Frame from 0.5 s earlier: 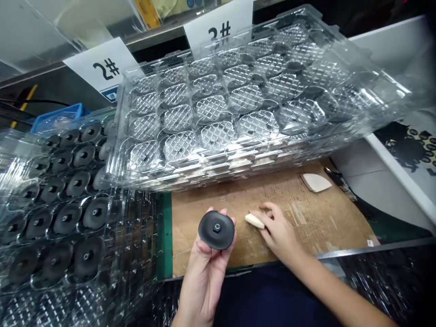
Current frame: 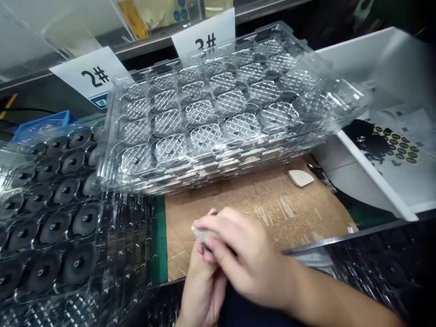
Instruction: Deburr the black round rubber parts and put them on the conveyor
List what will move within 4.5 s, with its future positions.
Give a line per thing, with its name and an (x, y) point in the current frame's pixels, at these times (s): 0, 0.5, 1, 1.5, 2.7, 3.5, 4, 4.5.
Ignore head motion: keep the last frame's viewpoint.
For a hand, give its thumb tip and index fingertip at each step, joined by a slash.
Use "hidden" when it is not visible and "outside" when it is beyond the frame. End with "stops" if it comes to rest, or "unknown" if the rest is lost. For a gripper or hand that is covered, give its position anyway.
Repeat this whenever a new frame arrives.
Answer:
black round rubber part: (210, 238) (213, 252) (217, 264) (221, 287) (212, 272) (209, 274) (223, 277) (235, 267)
white wedge-shaped sponge: (203, 233) (213, 264) (208, 326) (257, 292) (233, 306) outside hidden hidden
left hand: (210, 240)/(205, 215) (217, 265)/(208, 228) (221, 287)/(212, 245) (215, 307)/(199, 251) (202, 283)/(194, 240) (211, 281)/(203, 241) (213, 287)/(207, 246) (222, 286)/(224, 232)
right hand: (226, 233)/(210, 223) (215, 268)/(195, 268) (233, 321)/(205, 306) (264, 311)/(238, 304) (242, 291)/(223, 299) (215, 326)/outside (246, 289)/(221, 284) (253, 241)/(227, 249)

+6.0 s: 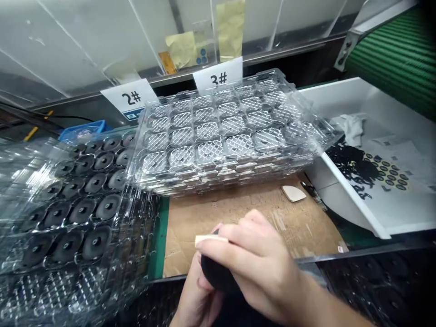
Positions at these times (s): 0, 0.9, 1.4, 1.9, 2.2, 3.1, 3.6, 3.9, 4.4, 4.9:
black round rubber part: (218, 265) (180, 270) (197, 287) (217, 297) (219, 277) (209, 249) (209, 253) stops
white wedge-shaped sponge: (208, 240) (174, 294) (191, 259) (222, 245) (246, 224) (229, 229) (202, 262) (200, 264) (245, 246) (256, 237)
left hand: (215, 265)/(218, 226) (178, 278)/(184, 241) (191, 285)/(203, 248) (207, 318)/(224, 257) (205, 287)/(219, 246) (196, 252)/(200, 229) (208, 257)/(209, 232) (206, 260)/(204, 233) (199, 259)/(200, 233) (189, 262)/(200, 232)
right hand: (230, 246)/(211, 239) (170, 292)/(153, 296) (209, 288)/(188, 277) (232, 250)/(214, 244) (256, 226)/(250, 213) (230, 228)/(225, 225) (205, 271)/(192, 263) (205, 281)/(190, 269) (245, 245)/(236, 235) (253, 241)/(250, 233)

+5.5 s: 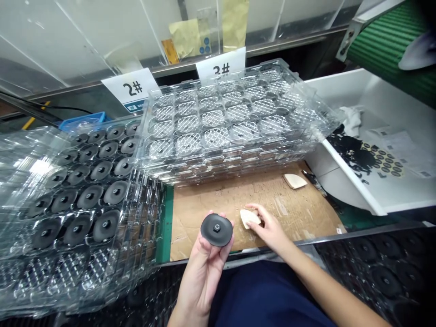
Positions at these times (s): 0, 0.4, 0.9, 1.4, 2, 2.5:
black round rubber part: (217, 230) (217, 232) (215, 245) (214, 235) (210, 224) (210, 228)
white wedge-shaped sponge: (249, 218) (251, 222) (208, 219) (219, 254) (214, 239) (246, 198)
left hand: (203, 233)/(207, 214) (205, 238)/(208, 215) (218, 246)/(216, 217) (210, 242)/(209, 211) (208, 232)/(201, 205) (199, 236)/(197, 208)
right hand: (248, 222)/(245, 209) (252, 220)/(244, 210) (224, 243)/(207, 232) (229, 246)/(212, 241) (233, 237)/(217, 232) (243, 207)/(232, 191)

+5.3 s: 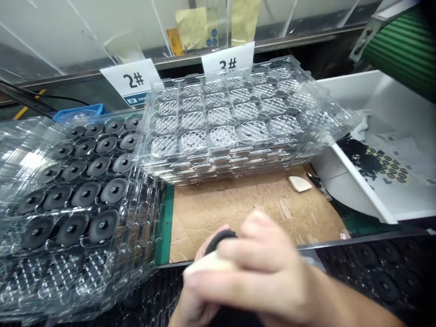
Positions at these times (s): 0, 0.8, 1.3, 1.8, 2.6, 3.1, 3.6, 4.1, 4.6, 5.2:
black round rubber part: hidden (216, 248) (200, 257) (203, 254) (208, 249) (210, 251) (218, 260) (216, 257) (216, 257) (214, 243)
white wedge-shaped sponge: (208, 266) (242, 228) (194, 240) (214, 229) (227, 222) (229, 211) (201, 250) (233, 252) (214, 240) (260, 247)
right hand: (236, 269)/(208, 261) (244, 227)/(236, 224) (218, 263)/(198, 252) (233, 241)/(212, 246) (234, 223)/(228, 214) (231, 208)/(224, 206) (227, 259)/(206, 260) (240, 248)/(224, 251) (237, 256)/(214, 250) (262, 246)/(251, 237)

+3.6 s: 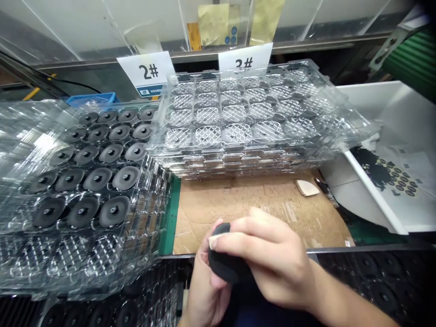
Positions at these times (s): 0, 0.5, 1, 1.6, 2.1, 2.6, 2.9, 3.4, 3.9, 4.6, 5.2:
black round rubber part: (225, 254) (224, 251) (226, 251) (224, 237) (222, 244) (226, 258) (224, 246) (239, 236) (286, 242) (346, 116) (339, 121)
white wedge-shaped sponge: (216, 241) (246, 246) (228, 233) (270, 245) (221, 253) (226, 238) (247, 209) (239, 224) stops
left hand: (226, 267)/(221, 223) (224, 271)/(215, 224) (228, 275)/(218, 226) (219, 253)/(214, 215) (224, 252)/(214, 219) (224, 260)/(228, 224) (209, 246)/(225, 223) (240, 253)/(211, 208) (284, 249)/(287, 238) (357, 103)/(345, 103) unknown
right hand: (246, 250)/(224, 250) (255, 243)/(239, 244) (255, 248)/(233, 241) (275, 243)/(264, 234) (230, 261)/(213, 251) (249, 254)/(226, 251) (248, 210)/(238, 204) (261, 220)/(251, 209) (326, 252)/(304, 253) (281, 221)/(285, 232) (286, 224)/(287, 233)

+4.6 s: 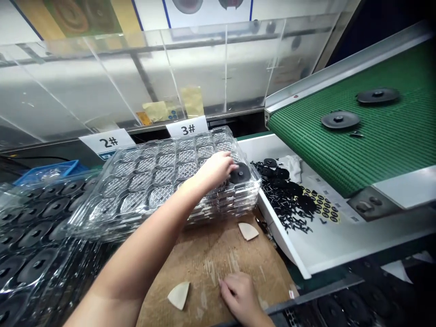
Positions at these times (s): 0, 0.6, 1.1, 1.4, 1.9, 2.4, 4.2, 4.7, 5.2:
white wedge-shaped sponge: (179, 295) (179, 295) (179, 295) (179, 295) (179, 295) (179, 295) outside outside (151, 273)
black round rubber part: (340, 120) (340, 120) (331, 121) (334, 121) (312, 123) (193, 306) outside outside outside
right hand: (217, 282)/(226, 295) (217, 287)/(221, 299) (317, 105)/(312, 110) (321, 110)/(318, 116) (295, 128)/(299, 111) outside/(177, 283) outside outside (146, 291)/(138, 283)

